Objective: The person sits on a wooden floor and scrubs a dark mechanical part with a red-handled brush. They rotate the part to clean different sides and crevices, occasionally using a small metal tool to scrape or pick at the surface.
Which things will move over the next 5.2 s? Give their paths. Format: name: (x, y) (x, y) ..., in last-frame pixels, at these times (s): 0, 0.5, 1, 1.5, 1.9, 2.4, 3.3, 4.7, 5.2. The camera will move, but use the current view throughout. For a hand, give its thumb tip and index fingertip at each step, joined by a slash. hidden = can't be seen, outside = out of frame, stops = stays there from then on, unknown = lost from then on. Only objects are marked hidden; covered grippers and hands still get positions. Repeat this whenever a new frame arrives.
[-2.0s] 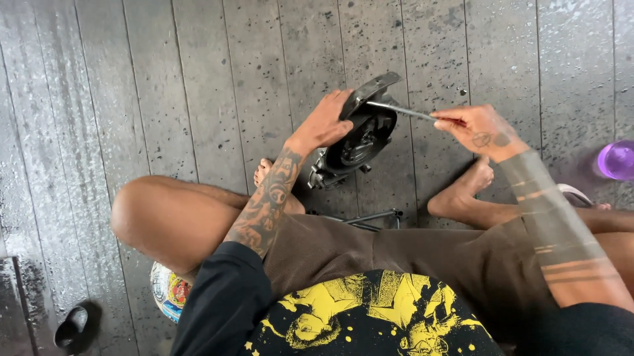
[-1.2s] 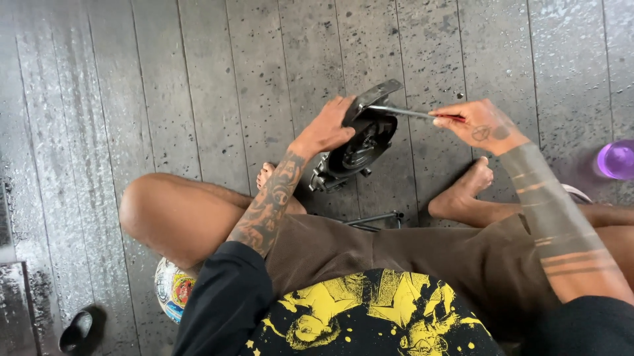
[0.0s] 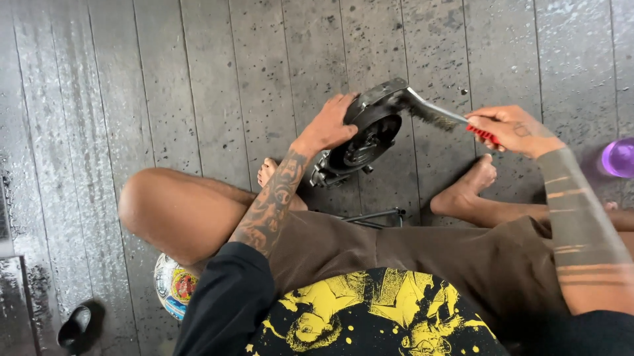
red-handled wire brush: (458, 119) (458, 113) (442, 110) (441, 103) (402, 99) (389, 98) (394, 96) (394, 100) (392, 101)
left hand: (353, 127)/(356, 93) (349, 117)/(342, 84) (343, 120)/(342, 85) (340, 122)/(341, 88) (353, 124)/(352, 91) (350, 126)/(348, 93) (358, 128)/(356, 95) (354, 126)/(354, 94) (352, 127)/(355, 94)
right hand: (474, 124)/(464, 124) (465, 123)/(455, 105) (442, 117)/(439, 98) (448, 114)/(445, 100) (400, 113)/(403, 100) (372, 104)/(398, 79) (377, 106)/(400, 76) (374, 116)/(400, 85) (380, 112)/(400, 91)

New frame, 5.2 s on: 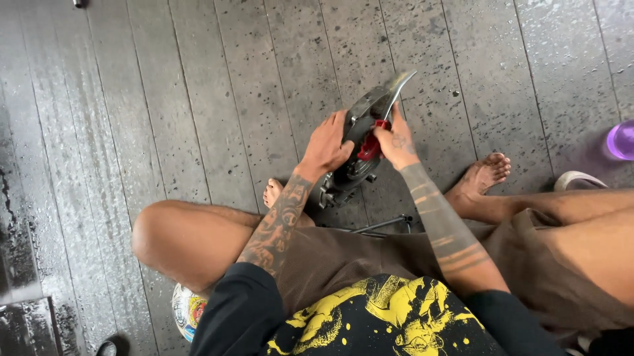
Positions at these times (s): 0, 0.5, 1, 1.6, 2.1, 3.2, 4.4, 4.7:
dark metal engine cover: (358, 144) (351, 148) (353, 146) (353, 148) (354, 147) (359, 159) (357, 157) (354, 155)
red-handled wire brush: (384, 115) (378, 116) (382, 120) (383, 118) (388, 114) (387, 118) (433, 136) (403, 131)
left hand: (348, 144)/(347, 112) (338, 144)/(336, 112) (342, 142)/(342, 110) (341, 144)/(341, 110) (343, 147)/(343, 113) (352, 154)/(348, 121) (329, 155)/(339, 121) (327, 148)/(337, 114)
right hand: (374, 127)/(391, 104) (366, 131)/(385, 103) (365, 132)/(390, 107) (365, 134)/(388, 107) (368, 125)/(395, 101) (374, 125)/(394, 103) (416, 140)/(441, 129) (391, 136)/(413, 122)

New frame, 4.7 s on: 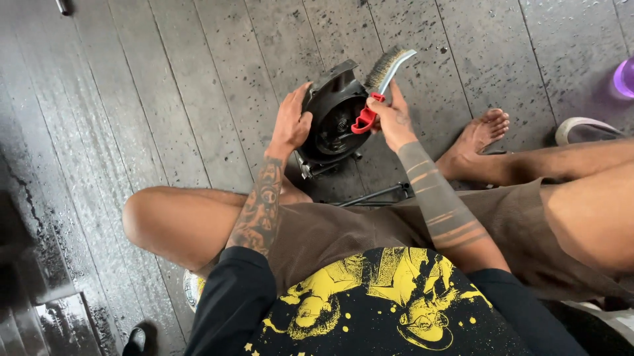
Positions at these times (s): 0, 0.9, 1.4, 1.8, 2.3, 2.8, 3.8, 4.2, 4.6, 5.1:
dark metal engine cover: (333, 122) (330, 120) (339, 120) (341, 121) (339, 119) (341, 120) stops
red-handled wire brush: (380, 91) (360, 84) (367, 81) (369, 84) (369, 82) (365, 88) (376, 84) (373, 89) (375, 82) (373, 90)
left hand: (305, 118)/(311, 81) (312, 114)/(313, 80) (325, 111)/(323, 78) (329, 113)/(327, 80) (324, 114)/(321, 80) (328, 114)/(326, 80) (333, 116)/(332, 82) stops
right hand: (368, 98)/(392, 82) (342, 97)/(373, 68) (343, 96)/(372, 65) (343, 94)/(372, 68) (356, 90)/(377, 66) (347, 100)/(374, 72) (354, 97)/(382, 71) (355, 99)/(381, 74) (351, 95)/(378, 68) (357, 101)/(382, 77)

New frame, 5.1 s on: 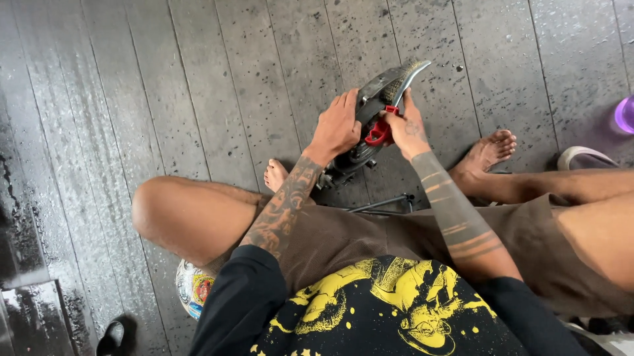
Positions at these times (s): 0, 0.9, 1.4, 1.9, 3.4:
dark metal engine cover: (364, 131) (349, 131) (362, 138) (355, 130) (322, 106)
red-handled wire brush: (396, 102) (450, 100) (438, 96) (452, 86) (424, 98)
left hand: (354, 124)/(355, 90) (325, 118)/(331, 87) (343, 129)/(351, 97) (322, 119)/(336, 81) (324, 144)/(320, 148)
right hand: (379, 111)/(405, 90) (445, 98)/(454, 94) (430, 97)/(446, 96) (444, 88)/(454, 79) (421, 101)/(424, 96)

